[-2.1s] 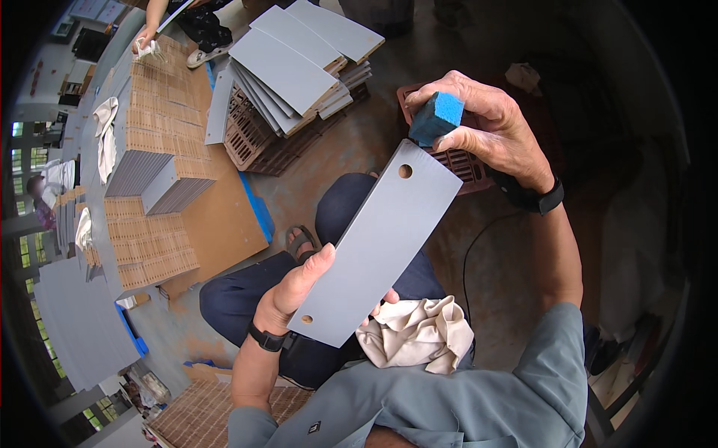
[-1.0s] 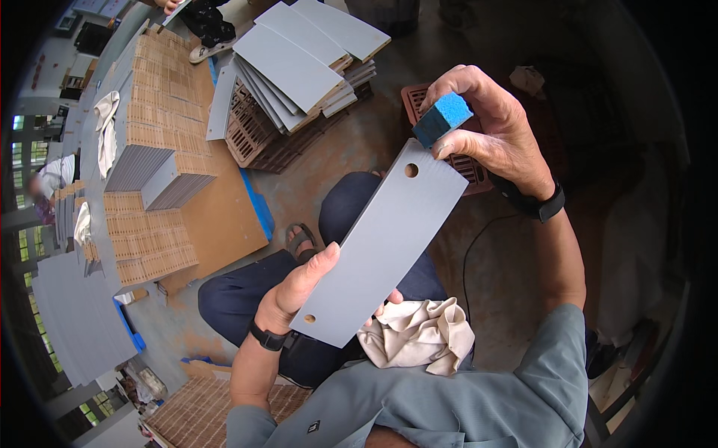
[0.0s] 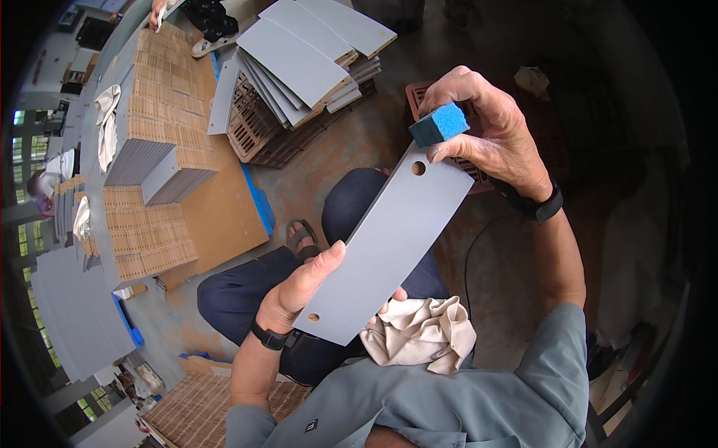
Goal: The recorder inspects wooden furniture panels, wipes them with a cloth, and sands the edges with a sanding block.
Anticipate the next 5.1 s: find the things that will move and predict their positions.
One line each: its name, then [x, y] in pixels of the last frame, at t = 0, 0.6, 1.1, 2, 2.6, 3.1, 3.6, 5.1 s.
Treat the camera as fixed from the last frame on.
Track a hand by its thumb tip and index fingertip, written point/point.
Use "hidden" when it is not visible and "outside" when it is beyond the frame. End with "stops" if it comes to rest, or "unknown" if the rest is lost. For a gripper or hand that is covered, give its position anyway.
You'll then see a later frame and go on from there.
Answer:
gray wooden panel with two holes: [386, 239] [384, 239] [385, 249] [384, 249] [364, 254] [369, 256] [369, 245] [243, 242]
blue sanding block: [439, 124] [446, 119] [474, 107] [465, 128] [454, 140] [409, 120] [421, 147] [521, 100]
left hand: [338, 239]/[396, 258] [336, 240]/[396, 257] [352, 272]/[395, 283] [343, 271]/[390, 277] [307, 288]/[370, 260] [310, 287]/[368, 258] [312, 268]/[378, 271] [216, 238]/[259, 210]
right hand: [431, 165]/[435, 111] [437, 155]/[437, 104] [478, 129]/[472, 85] [471, 155]/[475, 115] [467, 165]/[463, 120] [427, 143]/[419, 100] [452, 161]/[441, 141] [531, 115]/[528, 91]

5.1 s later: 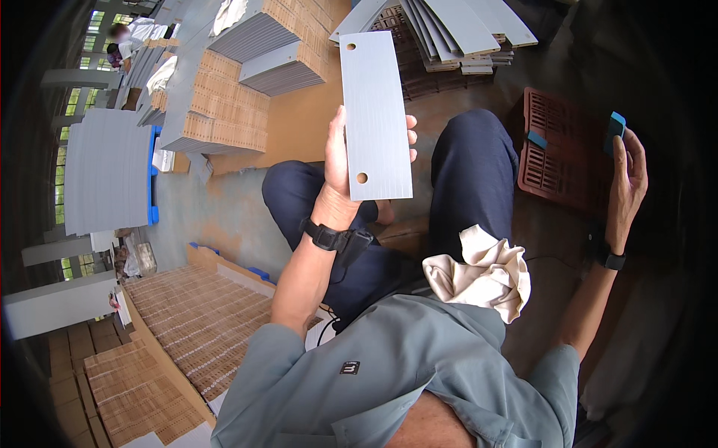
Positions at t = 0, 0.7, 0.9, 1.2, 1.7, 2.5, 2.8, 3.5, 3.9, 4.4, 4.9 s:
gray wooden panel with two holes: [376, 115] [296, 102] [290, 100] [289, 95] [301, 85] [322, 146] [312, 157] [306, 144] stops
blue sanding block: [615, 131] [595, 127] [593, 132] [589, 130] [588, 132] [573, 140] [569, 142] [568, 163] hidden hidden hidden
gray wooden panel with two holes: [462, 20] [462, 20] [462, 20] [462, 20] [462, 20] [462, 20] [462, 20] [462, 20] [462, 20] [468, 2] [383, 36]
left hand: [341, 106]/[397, 101] [327, 92]/[283, 118] [336, 98]/[279, 115] [337, 105]/[277, 114] [345, 111]/[283, 107] [324, 150]/[325, 149] [312, 160]/[315, 160] [354, 126]/[350, 114] [385, 113]/[389, 100] [404, 75]/[398, 66] [382, 35]/[416, 24]
right hand: [619, 144]/[621, 128] [602, 136]/[600, 123] [599, 139]/[599, 127] [597, 137]/[596, 126] [594, 138]/[593, 127] [577, 145]/[577, 140] [572, 144]/[573, 141] [563, 163]/[575, 165] [498, 77]/[523, 52] [496, 47]/[515, 26] [462, 68]/[476, 56]

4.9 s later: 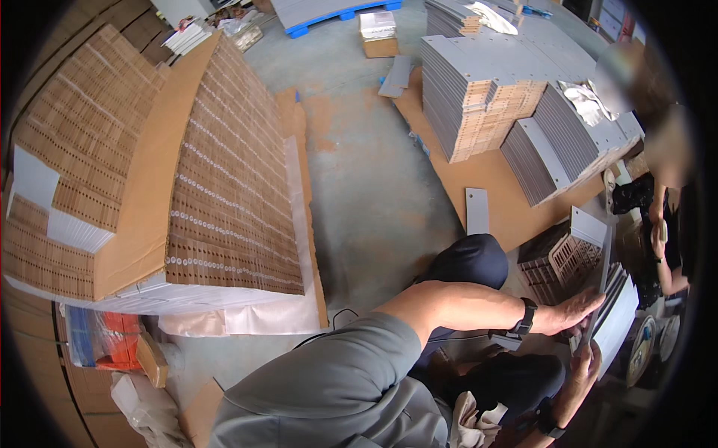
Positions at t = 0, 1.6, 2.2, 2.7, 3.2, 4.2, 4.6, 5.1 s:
cream wiping cloth: [476, 423] [595, 295] [586, 280] [564, 287] [573, 282] [567, 277] [596, 282] [546, 286]
gray wooden panel with two holes: [598, 289] [571, 253] [557, 288] [548, 270] [568, 263] [559, 275] [560, 293] [551, 256]
left hand: [603, 299]/[603, 298] [557, 230]/[567, 264] [542, 264]/[541, 295] [534, 247]/[541, 267] [520, 290]/[541, 238] [538, 249]/[544, 267] [538, 272]/[538, 293] [529, 231]/[540, 252]
right hand: [588, 349]/[590, 343] [606, 287]/[612, 287] [606, 255]/[609, 252] [585, 267]/[577, 259] [594, 270]/[594, 265] [548, 258]/[562, 237] [617, 269]/[613, 267] [523, 283]/[535, 269]

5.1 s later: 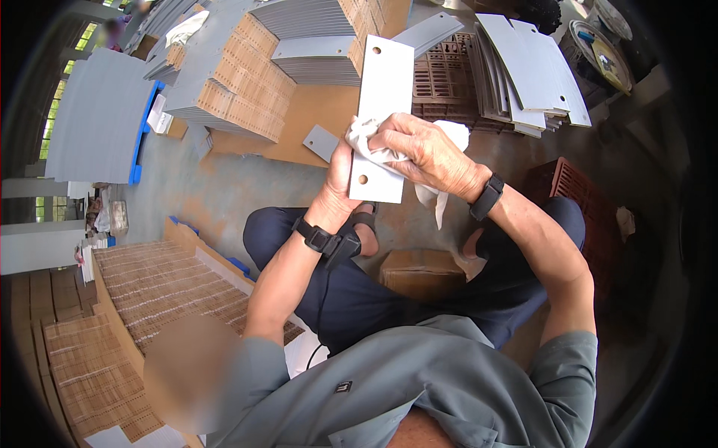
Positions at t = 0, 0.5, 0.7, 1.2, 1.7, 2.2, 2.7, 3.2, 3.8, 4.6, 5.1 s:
cream wiping cloth: [404, 151] [450, 208] [453, 204] [459, 200] [472, 206] [492, 202] [499, 193] [505, 79] [480, 60] [455, 195] [403, 193]
gray wooden panel with two holes: [381, 119] [339, 111] [334, 114] [304, 144] [341, 158] [321, 147] stops
gray wooden panel with two holes: [515, 62] [515, 62] [515, 62] [515, 62] [515, 62] [515, 62] [507, 62] [435, 85] [407, 146] [322, 104] [343, 120]
left hand: [348, 123]/[388, 120] [316, 110]/[362, 97] [311, 110]/[359, 97] [295, 148]/[300, 144] [330, 167]/[334, 164] [502, 79]/[464, 68] [495, 64]/[490, 69] [428, 91]/[428, 77] [395, 161]/[399, 142] [317, 117]/[322, 103] [304, 119]/[363, 103]
right hand: [390, 168]/[378, 149] [429, 230]/[408, 222] [431, 217]/[410, 206] [440, 202]/[429, 190] [447, 218]/[438, 207] [444, 217]/[444, 219] [450, 210]/[447, 206] [530, 69]/[525, 48] [508, 33]/[509, 27] [448, 170]/[435, 155] [395, 194]/[378, 177]

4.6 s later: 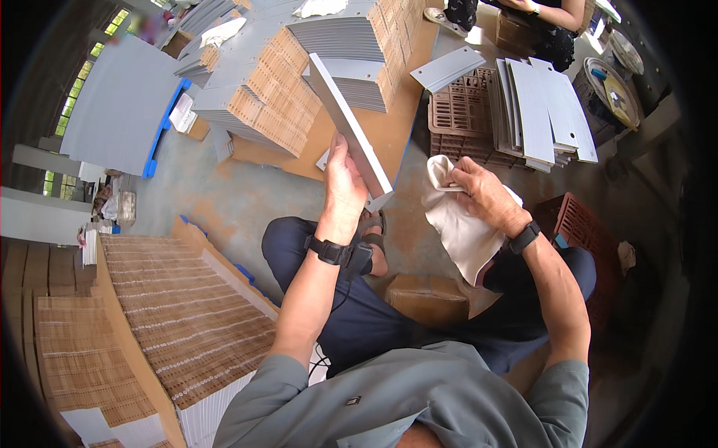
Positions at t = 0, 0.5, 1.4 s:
cream wiping cloth: [464, 222] [419, 215] [449, 152]
gray wooden panel with two holes: [350, 125] [371, 143] [408, 162]
left hand: [342, 137]/[348, 124] [332, 137]/[388, 128] [381, 152]/[417, 154]
right hand: [460, 198]/[449, 183] [411, 216]/[398, 198] [455, 122]/[449, 106]

